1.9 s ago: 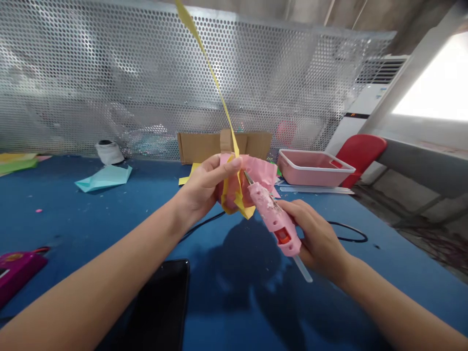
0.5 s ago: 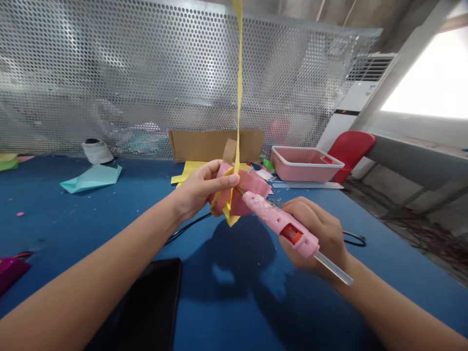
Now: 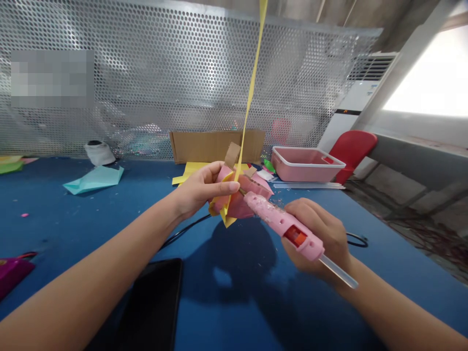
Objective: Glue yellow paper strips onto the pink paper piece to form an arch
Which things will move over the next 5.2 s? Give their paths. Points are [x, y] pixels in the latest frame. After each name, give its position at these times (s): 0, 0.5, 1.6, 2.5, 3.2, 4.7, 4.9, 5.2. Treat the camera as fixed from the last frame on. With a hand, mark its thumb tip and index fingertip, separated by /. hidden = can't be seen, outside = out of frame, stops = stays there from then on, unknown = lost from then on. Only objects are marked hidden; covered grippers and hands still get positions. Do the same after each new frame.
pink paper and cardboard piece with yellow strips: [237, 190] [237, 187] [230, 185] [246, 200] [247, 204] [216, 196] [201, 199] [197, 208]
left hand: [243, 188]/[232, 180] [245, 195]/[234, 181] [253, 195]/[234, 185] [257, 225]/[258, 197] [258, 234]/[255, 209] [238, 218]/[230, 190] [226, 222]/[219, 196] [221, 230]/[217, 205]
right hand: [283, 226]/[283, 224] [287, 220]/[290, 227] [284, 212]/[271, 204] [275, 216]/[262, 216] [271, 220]/[260, 221] [302, 214]/[286, 211] [303, 223]/[284, 216] [299, 228]/[287, 220]

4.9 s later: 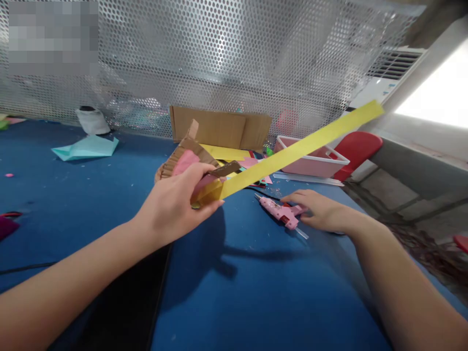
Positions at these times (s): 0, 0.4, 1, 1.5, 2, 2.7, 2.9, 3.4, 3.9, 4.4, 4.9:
pink paper and cardboard piece with yellow strips: [196, 174] [192, 183] [196, 187] [198, 189] [199, 188] [197, 187] [196, 187] [197, 187] [197, 187] [188, 176] [215, 202]
pink hot glue gun: [279, 212] [288, 210] [258, 219] [246, 222] [243, 223] [249, 223] [251, 223] [254, 221] [257, 214] [286, 222] [288, 221]
left hand: [221, 200]/[216, 173] [215, 208]/[213, 182] [214, 209]/[211, 189] [215, 209]/[216, 190] [216, 209]/[216, 192] [214, 210]/[213, 192] [215, 209]/[213, 189] [216, 208]/[213, 187] [216, 208]/[213, 185] [206, 184]/[188, 160] [232, 225]/[227, 196]
right hand: [299, 211]/[280, 203] [294, 215]/[283, 206] [269, 228]/[260, 228] [257, 226]/[259, 230] [255, 227]/[266, 235] [257, 228]/[268, 236] [258, 228]/[271, 236] [259, 223]/[274, 234] [261, 218]/[265, 223] [304, 215]/[283, 216] [243, 220]/[251, 241]

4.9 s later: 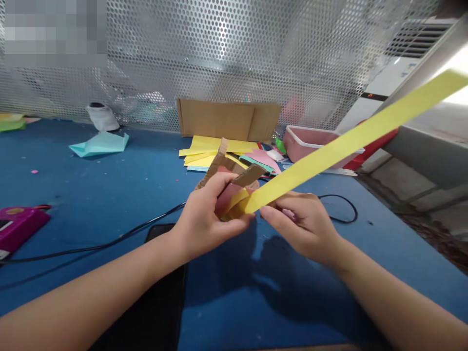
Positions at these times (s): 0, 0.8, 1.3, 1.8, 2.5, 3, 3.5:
pink paper and cardboard piece with yellow strips: [233, 190] [239, 195] [240, 197] [242, 196] [216, 170] [223, 186] [233, 185]
pink hot glue gun: [302, 209] [314, 202] [314, 202] [302, 208] [293, 212] [357, 172] [301, 223]
left hand: [249, 213]/[244, 185] [257, 224]/[252, 193] [261, 229]/[254, 198] [260, 231]/[255, 201] [205, 143]/[204, 147] [211, 159]/[210, 163] [236, 181]/[223, 167]
right hand: [261, 207]/[269, 226] [267, 211]/[276, 240] [268, 209]/[283, 246] [270, 214]/[283, 253] [309, 210]/[288, 200] [317, 186]/[308, 176] [282, 223]/[278, 218]

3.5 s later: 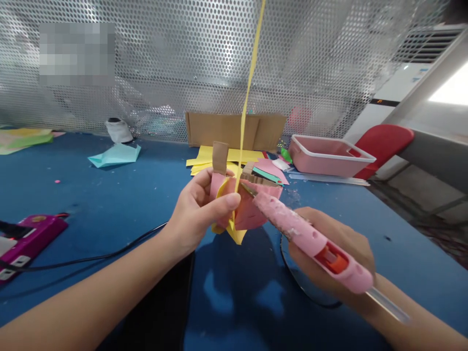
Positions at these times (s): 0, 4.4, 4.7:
pink paper and cardboard piece with yellow strips: [238, 200] [207, 181] [216, 190]
pink hot glue gun: [309, 239] [401, 216] [356, 221]
left hand: [242, 197]/[229, 180] [232, 197]/[215, 165] [234, 205]/[224, 174]
right hand: [289, 238]/[285, 233] [348, 220]/[341, 211] unknown

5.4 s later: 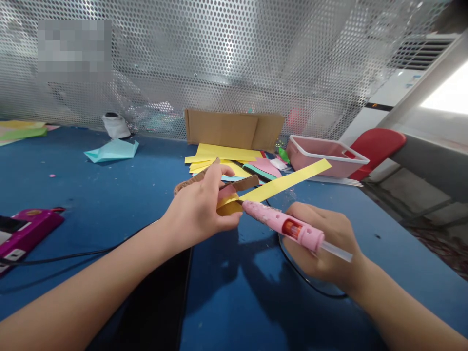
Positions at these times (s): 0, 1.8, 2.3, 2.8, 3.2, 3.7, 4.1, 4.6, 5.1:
pink paper and cardboard piece with yellow strips: [222, 192] [220, 168] [219, 165] [218, 161] [199, 152] [202, 173] [210, 183] [222, 193] [236, 203]
pink hot glue gun: [282, 224] [335, 219] [390, 202] stops
black and green utility knife: [260, 173] [260, 173] [260, 173] [260, 173] [256, 171] [273, 170] [344, 218] [285, 217] [277, 227]
left hand: [236, 212]/[229, 178] [213, 129]/[212, 144] unknown
right hand: [288, 227]/[304, 241] [351, 208]/[330, 210] [265, 188]/[262, 182] [266, 172]/[265, 182] [257, 169]/[258, 163] [271, 178]/[275, 168] [313, 208]/[309, 204] [273, 226]/[272, 216] [271, 235]/[259, 222]

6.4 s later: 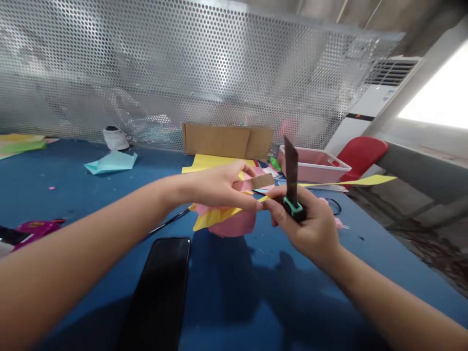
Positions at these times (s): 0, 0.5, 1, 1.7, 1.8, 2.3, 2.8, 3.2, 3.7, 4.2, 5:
pink paper and cardboard piece with yellow strips: [230, 208] [230, 218] [236, 223] [237, 187] [236, 176] [226, 168] [226, 164] [225, 163] [225, 162] [231, 168] [224, 162]
black and green utility knife: [292, 195] [312, 176] [313, 173] [287, 186] [281, 186] [269, 191] [262, 190] [261, 189] [261, 187] [259, 189] [265, 189]
left hand: [261, 205]/[259, 181] [272, 186]/[268, 193] [280, 188]/[271, 195] [258, 177]/[246, 160] [256, 180]/[240, 158] [256, 188]/[237, 156] [256, 189]/[236, 154] [252, 188]/[232, 153] [244, 190]/[231, 149] [252, 192]/[231, 157] [248, 186]/[224, 149]
right hand: [267, 201]/[268, 198] [279, 184]/[280, 191] [278, 180]/[281, 186] [275, 194]/[268, 181] [269, 196]/[264, 181] [264, 202]/[259, 187] [266, 205]/[260, 193] [266, 202]/[260, 192] [267, 201]/[261, 191] [264, 202]/[259, 193] [266, 201]/[261, 190]

